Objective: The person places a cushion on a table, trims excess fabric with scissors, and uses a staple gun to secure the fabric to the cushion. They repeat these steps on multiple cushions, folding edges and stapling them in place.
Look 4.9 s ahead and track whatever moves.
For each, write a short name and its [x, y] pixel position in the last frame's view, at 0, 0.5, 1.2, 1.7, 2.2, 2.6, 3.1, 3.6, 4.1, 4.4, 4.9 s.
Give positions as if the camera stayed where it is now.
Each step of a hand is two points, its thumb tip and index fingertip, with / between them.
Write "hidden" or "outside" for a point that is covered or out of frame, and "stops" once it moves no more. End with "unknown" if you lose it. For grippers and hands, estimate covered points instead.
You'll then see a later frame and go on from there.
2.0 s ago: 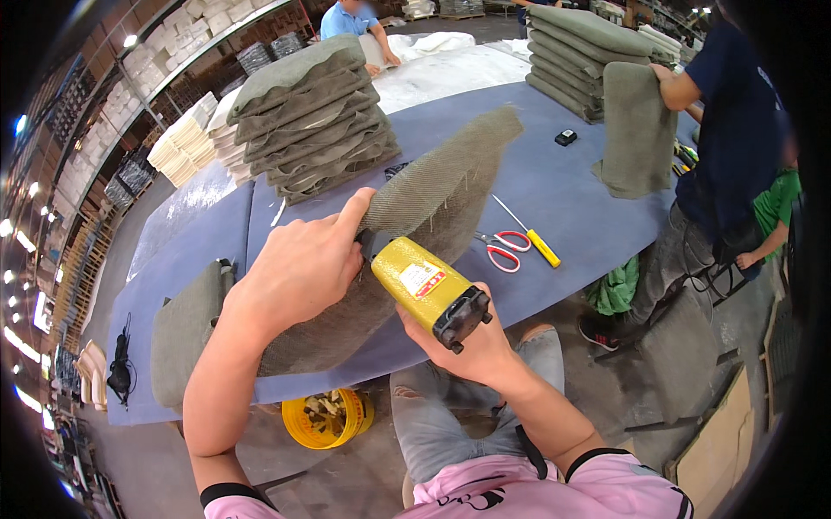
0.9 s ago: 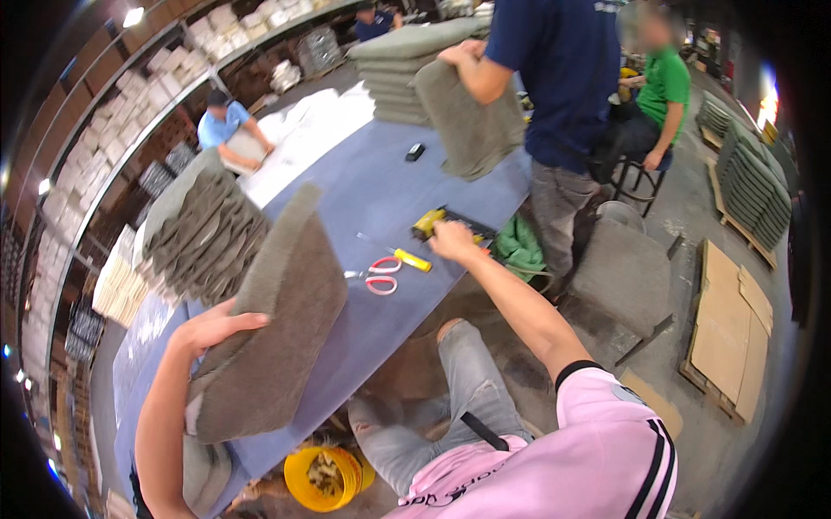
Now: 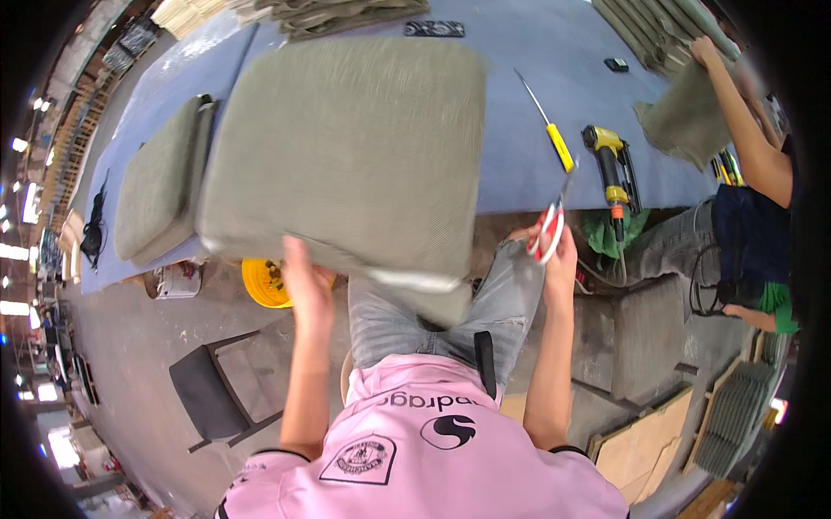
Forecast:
grey-green fabric seat cushion: [348, 162] [399, 182] [403, 175] [404, 176] [399, 180] [399, 180] [397, 180] [391, 187] [386, 186] [384, 185] [372, 196]
red and white scissors: [551, 223] [516, 311] [477, 330] [465, 302] [471, 302] [469, 303] [476, 303] [496, 329] [514, 309] [519, 288] [503, 285]
left hand: [304, 245]/[309, 239] [478, 264]/[478, 258] [481, 251]/[465, 255] [478, 255]/[461, 264] [479, 262]/[462, 268] [476, 268]/[461, 273] [475, 271]/[460, 274] [449, 297]/[432, 301] [443, 307]/[428, 312] [441, 306]/[428, 311] [243, 288]/[243, 289]
right hand: [539, 231]/[542, 220] [493, 321]/[501, 311] [471, 325]/[445, 350] [459, 295]/[434, 309] [465, 296]/[441, 309] [461, 296]/[443, 312] [464, 297]/[452, 315] [479, 332]/[484, 345] [501, 326]/[523, 324] [509, 308]/[531, 296] [501, 291]/[489, 290]

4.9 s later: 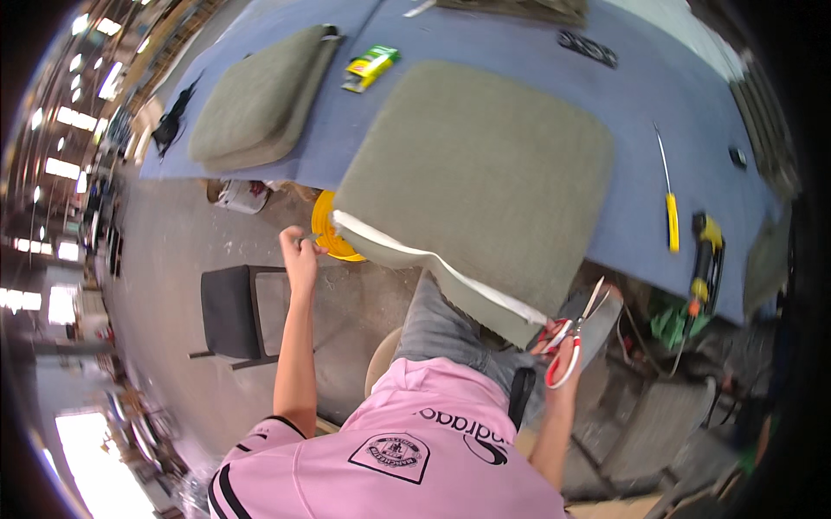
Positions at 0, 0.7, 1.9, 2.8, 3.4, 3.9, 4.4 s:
grey-green fabric seat cushion: [478, 195] [509, 162] [502, 149] [507, 155] [516, 165] stops
red and white scissors: [573, 335] [554, 310] [508, 265] [501, 285] [496, 348] [543, 338] [516, 369]
left hand: [310, 237]/[311, 238] [434, 287]/[430, 291] [440, 267]/[432, 263] [425, 272]/[422, 272] [434, 270]/[426, 260] [446, 327]/[446, 319] [391, 254]/[392, 242]
right hand: [566, 338]/[554, 331] [540, 312]/[560, 302] [496, 283]/[531, 266] [494, 306]/[518, 297] [485, 358]/[489, 366] [529, 345]/[529, 353] [505, 372]/[502, 386]

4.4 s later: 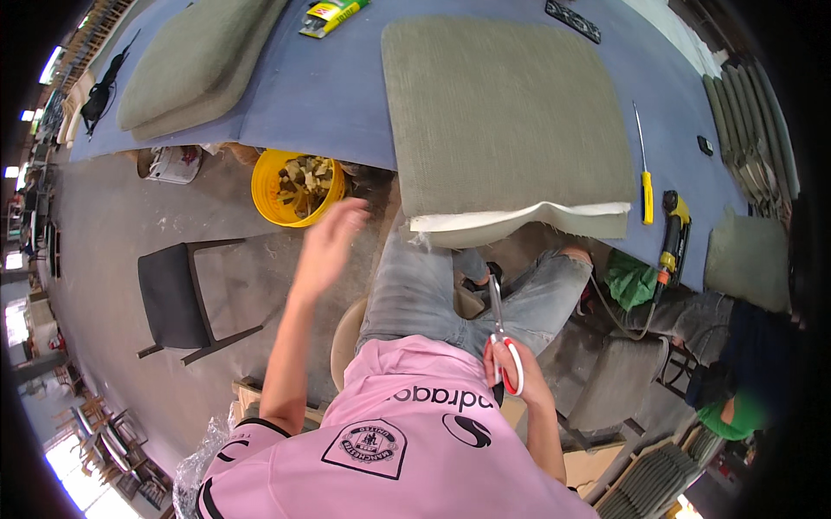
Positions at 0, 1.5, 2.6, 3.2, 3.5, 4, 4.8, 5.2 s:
red and white scissors: [501, 340] [423, 301] [432, 288] [475, 282] [469, 255] [468, 254] [464, 300] [458, 290]
left hand: [358, 218]/[357, 203] [404, 262]/[391, 273] [377, 239]/[369, 239] [402, 225]/[396, 219] [399, 227]/[395, 220] [400, 227]/[396, 222] [414, 237]/[414, 226] [414, 235]/[410, 230]
right hand: [491, 344]/[487, 358] [420, 297]/[414, 331] [440, 280]/[427, 318] [467, 290]/[479, 309] [458, 265]/[479, 280] [455, 266]/[480, 276] [457, 310]/[459, 325] [450, 296]/[463, 316]

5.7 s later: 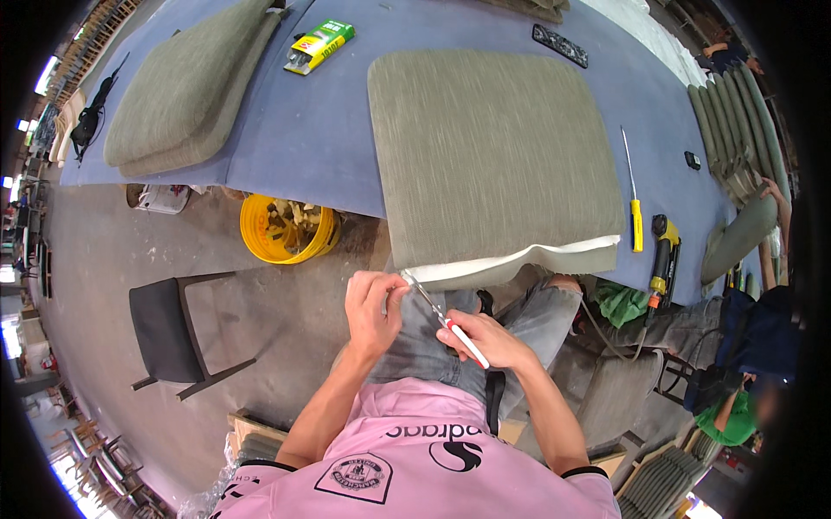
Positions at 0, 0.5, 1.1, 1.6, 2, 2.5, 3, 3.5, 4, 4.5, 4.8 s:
grey-green fabric seat cushion: [493, 162] [493, 162] [504, 172] [508, 181] [520, 182] [519, 181] [517, 182] [516, 182] [540, 194] [540, 194] [535, 187]
red and white scissors: [449, 324] [463, 338] [484, 337] [530, 313] [523, 295] [527, 298] [523, 285] [535, 322] [549, 329] [619, 265] [637, 231]
left hand: [404, 288]/[399, 284] [351, 278]/[348, 280] [389, 259]/[391, 266] [401, 263]/[384, 269] [557, 264]/[574, 251] [553, 261]/[569, 258] [554, 261]/[567, 257] [571, 254]/[590, 247] [610, 246]/[608, 248] [201, 208]/[186, 179] [510, 277]/[534, 258]
right hand: [436, 335]/[461, 341] [449, 351]/[470, 355] [472, 348]/[481, 357] [522, 321]/[523, 327] [522, 300]/[517, 310] [527, 298]/[518, 311] [527, 285]/[515, 300] [533, 319]/[525, 330] [550, 328]/[532, 330] [614, 282]/[627, 274] [581, 255]/[587, 256]

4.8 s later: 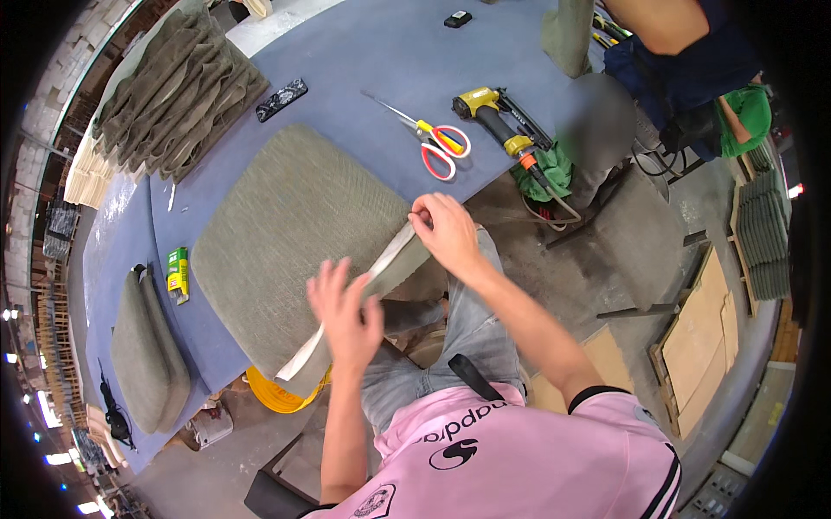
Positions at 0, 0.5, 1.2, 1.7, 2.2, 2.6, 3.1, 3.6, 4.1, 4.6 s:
grey-green fabric seat cushion: [301, 247] [301, 252] [254, 275] [266, 219] [249, 216] [249, 220] [244, 231] [250, 229] [243, 244] [260, 229]
left hand: [370, 300]/[366, 274] [407, 271]/[402, 247] [300, 305]/[305, 297] [205, 173]/[192, 155] [291, 174]/[297, 150] [306, 182]/[286, 156] [318, 195]/[290, 190] [328, 199]/[298, 186] [315, 198]/[270, 197] [318, 140]/[270, 157]
right hand: [414, 219]/[419, 215] [412, 228]/[419, 223] [407, 258]/[408, 205] [340, 180]/[351, 111] [359, 205]/[375, 149] [334, 176]/[343, 141] [332, 190]/[337, 169] [349, 192]/[355, 163] [339, 211]/[341, 176] [378, 195]/[371, 109]

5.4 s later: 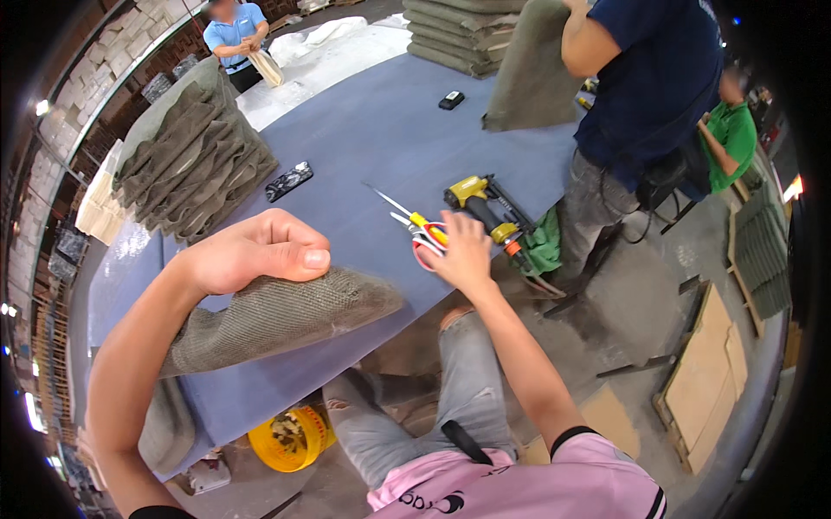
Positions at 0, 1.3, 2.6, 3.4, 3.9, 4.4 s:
grey-green fabric seat cushion: [273, 318] [244, 314] [254, 281] [257, 295] [253, 286] [277, 310]
yellow-handled screwdriver: [415, 218] [593, 359] [282, 141] [287, 85] [429, 152] [572, 333]
left hand: [334, 255]/[276, 277] [341, 245]/[285, 264] [346, 175]/[351, 204] [354, 196]/[356, 230] [357, 186]/[329, 222] [333, 237]/[284, 265]
right hand: [425, 248]/[446, 216] [530, 371]/[522, 289] [421, 8]/[331, 42] [273, 66]/[286, 80] [438, 154]/[439, 109] [553, 363]/[548, 318]

